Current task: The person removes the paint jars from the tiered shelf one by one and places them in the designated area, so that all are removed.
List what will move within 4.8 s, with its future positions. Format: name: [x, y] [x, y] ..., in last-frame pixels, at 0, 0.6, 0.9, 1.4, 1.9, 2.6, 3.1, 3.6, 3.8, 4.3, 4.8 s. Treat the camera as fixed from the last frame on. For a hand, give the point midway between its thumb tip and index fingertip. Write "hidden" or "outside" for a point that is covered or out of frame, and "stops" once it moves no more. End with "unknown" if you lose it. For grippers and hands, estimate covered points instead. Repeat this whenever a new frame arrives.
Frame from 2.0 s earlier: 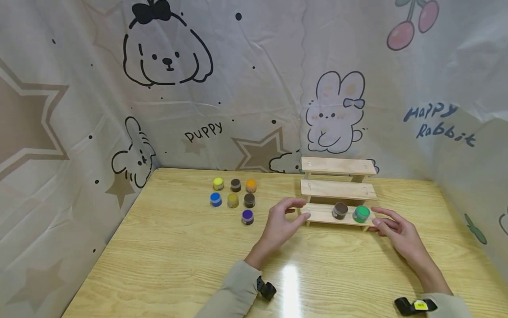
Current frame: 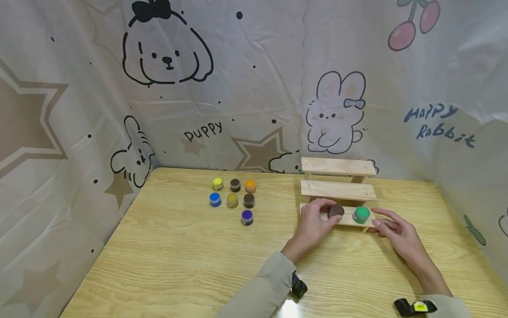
brown paint jar: [336, 212] [325, 220] [316, 221] [292, 223] [267, 218] [242, 216] [229, 213] [228, 217] stops
left hand: [336, 209] [325, 217] [315, 219] [293, 220] [268, 215] [244, 212] [232, 210] [229, 214] [229, 214] [229, 214] [230, 209]

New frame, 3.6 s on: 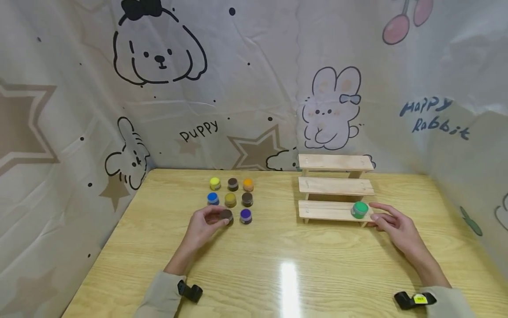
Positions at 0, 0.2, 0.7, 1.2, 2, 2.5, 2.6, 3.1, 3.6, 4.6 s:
left hand: [227, 214] [227, 214] [227, 213] [228, 208] [255, 205] [279, 206] [286, 206] [315, 207] [341, 205] [360, 205]

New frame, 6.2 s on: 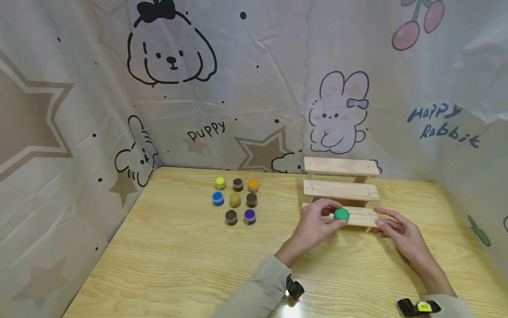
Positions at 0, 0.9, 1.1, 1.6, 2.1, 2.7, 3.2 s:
green paint jar: [341, 216] [302, 210] [292, 207] [262, 206] [234, 206] [216, 208] [214, 214]
left hand: [342, 214] [304, 207] [294, 204] [264, 203] [237, 203] [218, 204] [216, 210]

